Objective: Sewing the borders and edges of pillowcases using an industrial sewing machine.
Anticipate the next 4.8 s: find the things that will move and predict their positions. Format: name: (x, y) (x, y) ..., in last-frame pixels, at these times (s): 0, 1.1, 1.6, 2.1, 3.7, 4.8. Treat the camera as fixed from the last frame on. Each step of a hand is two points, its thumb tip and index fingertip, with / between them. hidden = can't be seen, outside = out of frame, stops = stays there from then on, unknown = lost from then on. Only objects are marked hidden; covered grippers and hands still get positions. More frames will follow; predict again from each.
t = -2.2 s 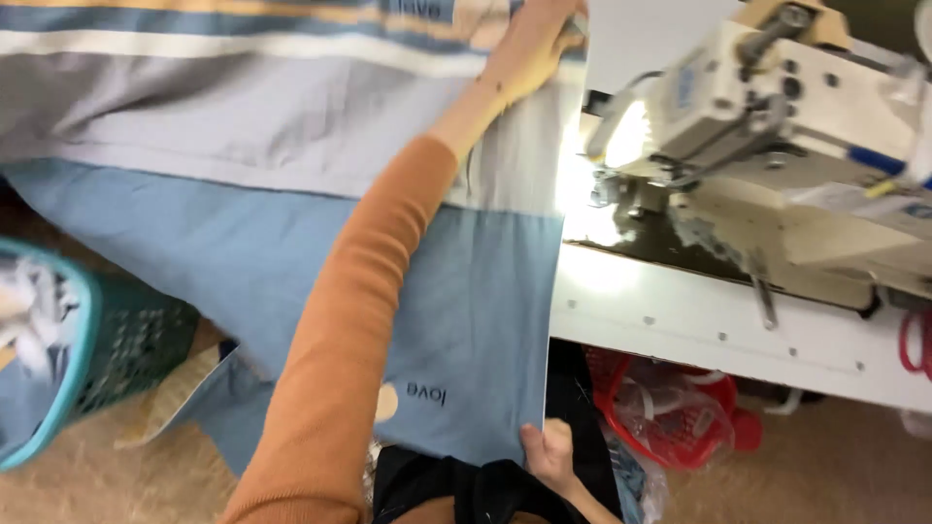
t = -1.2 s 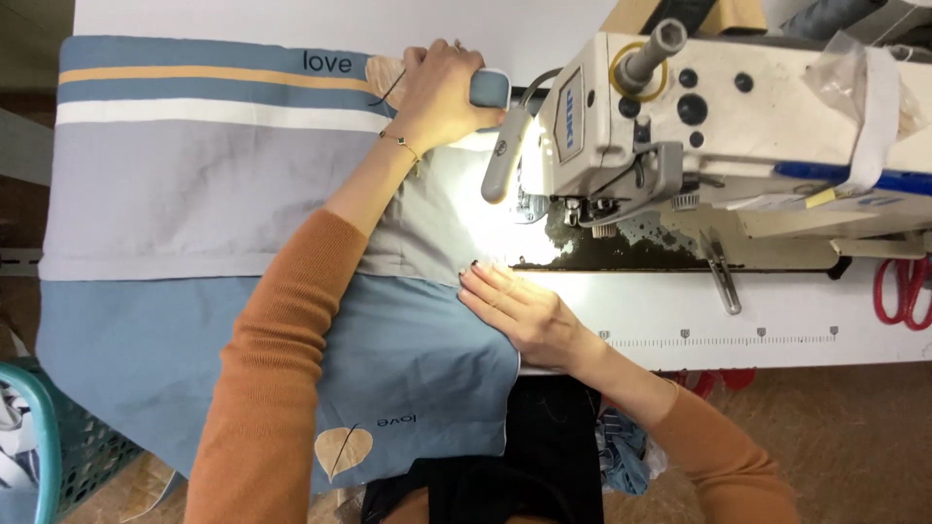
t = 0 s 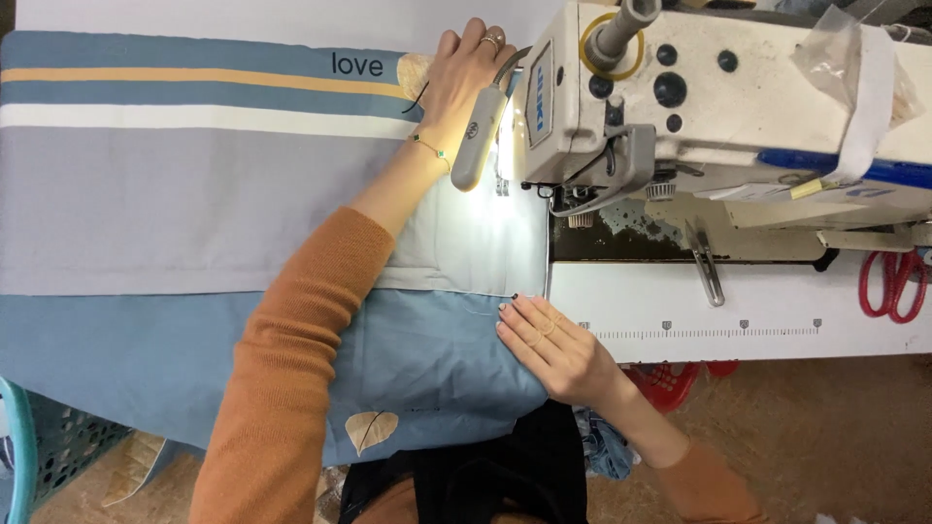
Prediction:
blue and grey striped pillowcase: (255, 255) (246, 204) (269, 107) (270, 61) (213, 50) (178, 188)
left hand: (476, 49)/(496, 51) (556, 44)/(502, 13) unknown
right hand: (521, 337)/(499, 328) (504, 385)/(493, 378) (512, 362)/(494, 351) (513, 353)/(504, 331) (503, 271)/(502, 231) (366, 366)/(344, 351)

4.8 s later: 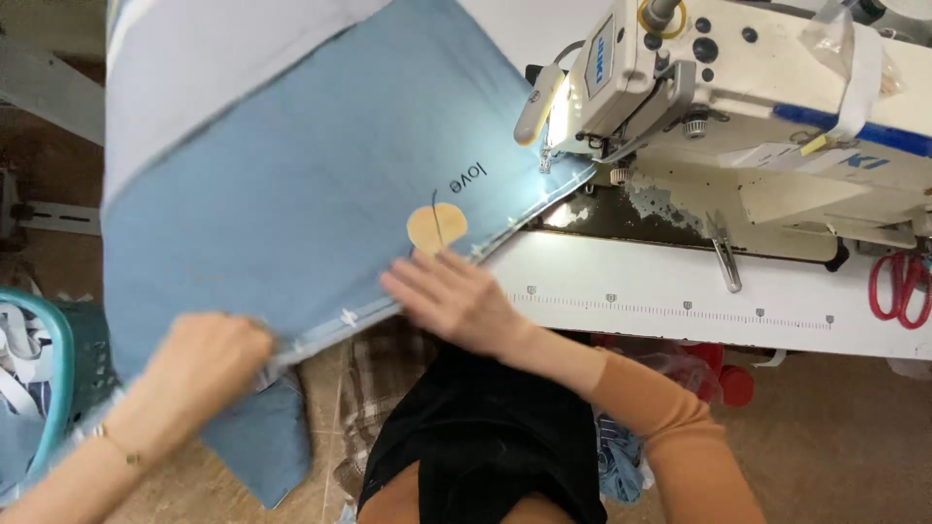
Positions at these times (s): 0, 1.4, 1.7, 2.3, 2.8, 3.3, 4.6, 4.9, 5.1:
blue and grey striped pillowcase: (277, 124) (303, 229) (308, 200) (320, 123) (323, 119) (339, 231) (326, 119) (338, 58) (354, 34)
left hand: (239, 357)/(237, 358) (521, 123)/(528, 108) (549, 81)/(546, 92) (579, 48)/(545, 23) (487, 46)/(495, 12) (120, 160)/(71, 152) (574, 98)/(539, 57) unknown
right hand: (410, 297)/(396, 275) (558, 385)/(546, 373) (556, 367)/(542, 359) (560, 271)/(545, 254) (559, 266)/(543, 244) (582, 459)/(584, 447) (558, 374)/(525, 369) (553, 306)/(529, 301) (544, 289)/(531, 275)

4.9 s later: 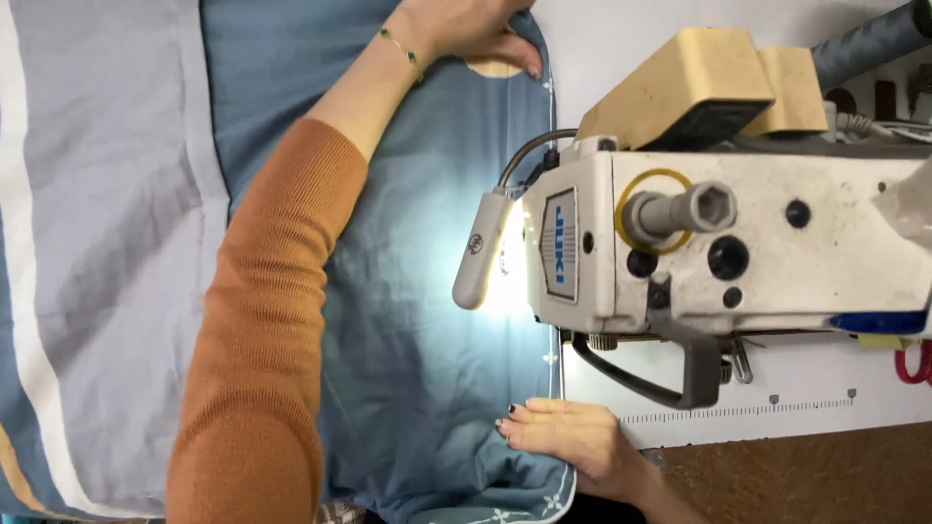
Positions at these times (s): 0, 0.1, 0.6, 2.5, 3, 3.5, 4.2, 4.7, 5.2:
blue and grey striped pillowcase: (226, 167) (240, 134) (244, 126) (227, 202) (221, 150) (235, 115) (185, 219) outside (182, 476)
right hand: (538, 459)/(509, 440) (527, 436)/(510, 410) (531, 407)/(510, 358) (517, 470)/(516, 441) (515, 393)/(516, 354) (519, 359)/(516, 305) (320, 422)/(305, 380) outside outside

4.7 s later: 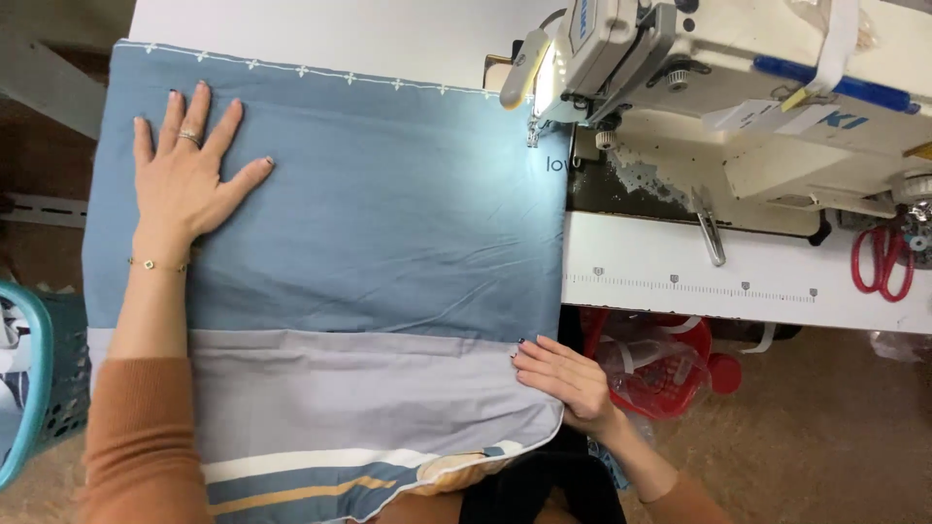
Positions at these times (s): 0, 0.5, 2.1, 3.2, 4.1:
blue and grey striped pillowcase: (320, 298) (252, 251) (293, 88) (333, 99) (328, 114)
left hand: (268, 161)/(238, 102) (511, 90)/(507, 93) unknown
right hand: (536, 397)/(517, 374) (557, 387)/(541, 379) (552, 208)/(528, 191) (546, 181)/(542, 162) (527, 303)/(518, 309)

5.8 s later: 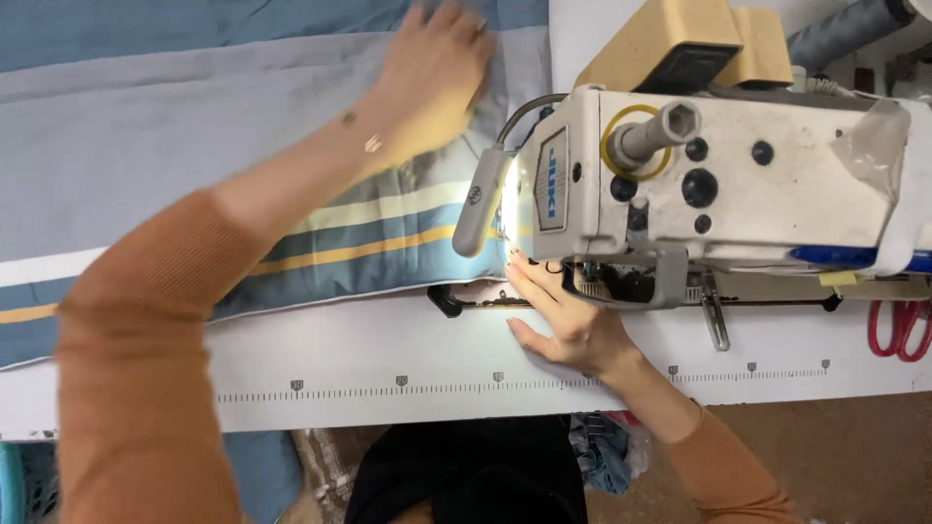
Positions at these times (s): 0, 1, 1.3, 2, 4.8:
blue and grey striped pillowcase: (248, 87) (243, 140) (249, 129) (277, 458) (275, 284)
left hand: (465, 85)/(472, 60) (9, 288)/(54, 245) (11, 283)/(54, 240) (313, 282)/(306, 230) (13, 340)/outside
right hand: (509, 315)/(509, 270) (464, 308)/(458, 295) (385, 306)/(372, 269) outside/(496, 513) outside

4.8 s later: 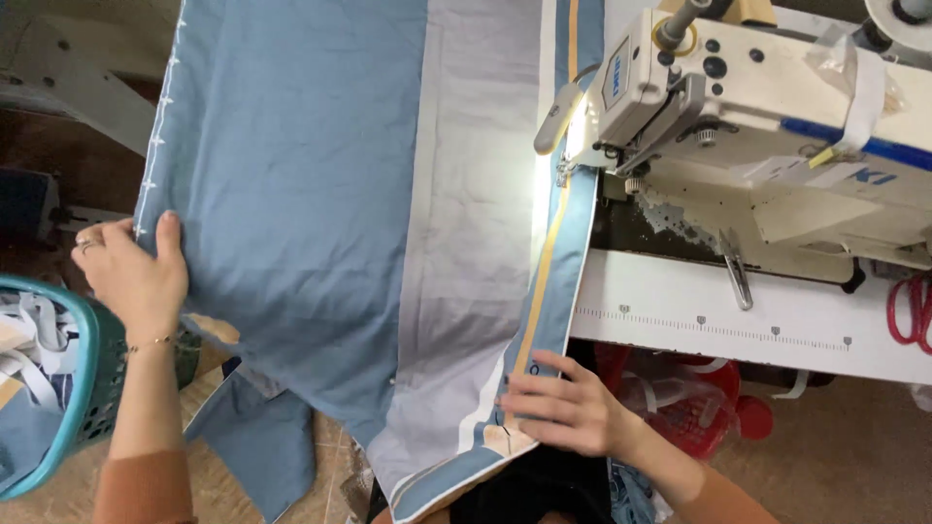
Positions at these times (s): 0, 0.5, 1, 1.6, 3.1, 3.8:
blue and grey striped pillowcase: (379, 189) (372, 203) (363, 220) (379, 157) (408, 74) (378, 133)
left hand: (172, 220)/(131, 227) (146, 150)/(119, 170) (149, 155)/(115, 154) (586, 103)/(609, 82) unknown
right hand: (518, 419)/(524, 420) (458, 420)/(453, 414) (535, 425)/(521, 407) (566, 455)/(538, 441) (554, 314)/(546, 288) (565, 327)/(548, 320)

